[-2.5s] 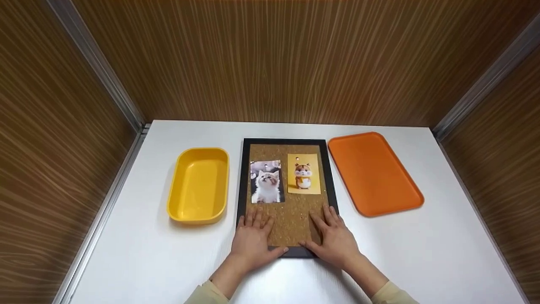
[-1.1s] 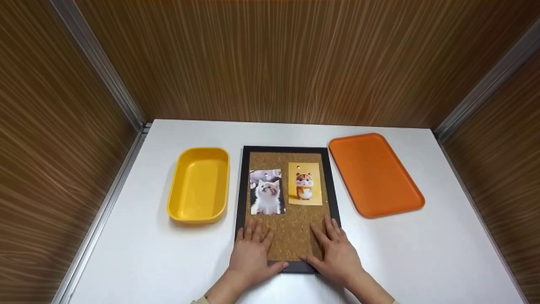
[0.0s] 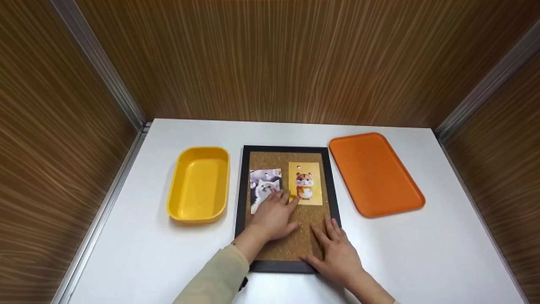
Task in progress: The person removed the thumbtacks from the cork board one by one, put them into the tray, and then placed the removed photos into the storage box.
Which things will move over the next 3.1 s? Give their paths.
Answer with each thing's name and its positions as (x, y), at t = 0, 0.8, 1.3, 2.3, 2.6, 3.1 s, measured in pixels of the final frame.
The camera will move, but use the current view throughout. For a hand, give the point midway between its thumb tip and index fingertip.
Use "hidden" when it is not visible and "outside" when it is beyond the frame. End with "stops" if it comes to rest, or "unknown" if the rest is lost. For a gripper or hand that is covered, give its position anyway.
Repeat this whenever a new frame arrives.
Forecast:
right hand: (312, 238) (311, 238) (312, 238) (325, 184) (324, 168) (318, 153)

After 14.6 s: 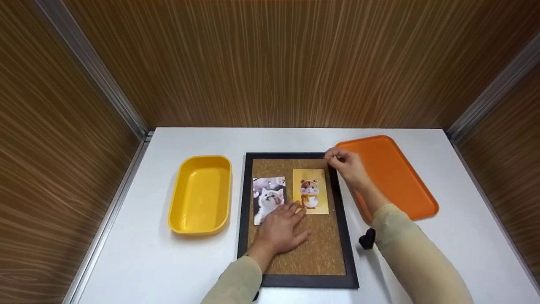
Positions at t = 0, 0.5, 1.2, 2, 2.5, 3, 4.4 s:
small metal thumbtack: (327, 159) (350, 156) (369, 163) (372, 171) (371, 174) (367, 176) (364, 179)
right hand: (331, 156) (354, 154) (373, 161) (376, 167) (374, 170) (372, 172) (367, 174)

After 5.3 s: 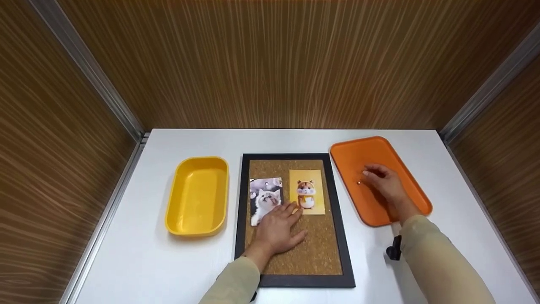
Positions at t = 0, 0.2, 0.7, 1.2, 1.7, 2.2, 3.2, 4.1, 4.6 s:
right hand: (368, 167) (369, 163) (360, 157) (343, 155) (329, 157) (323, 162) (322, 168) stops

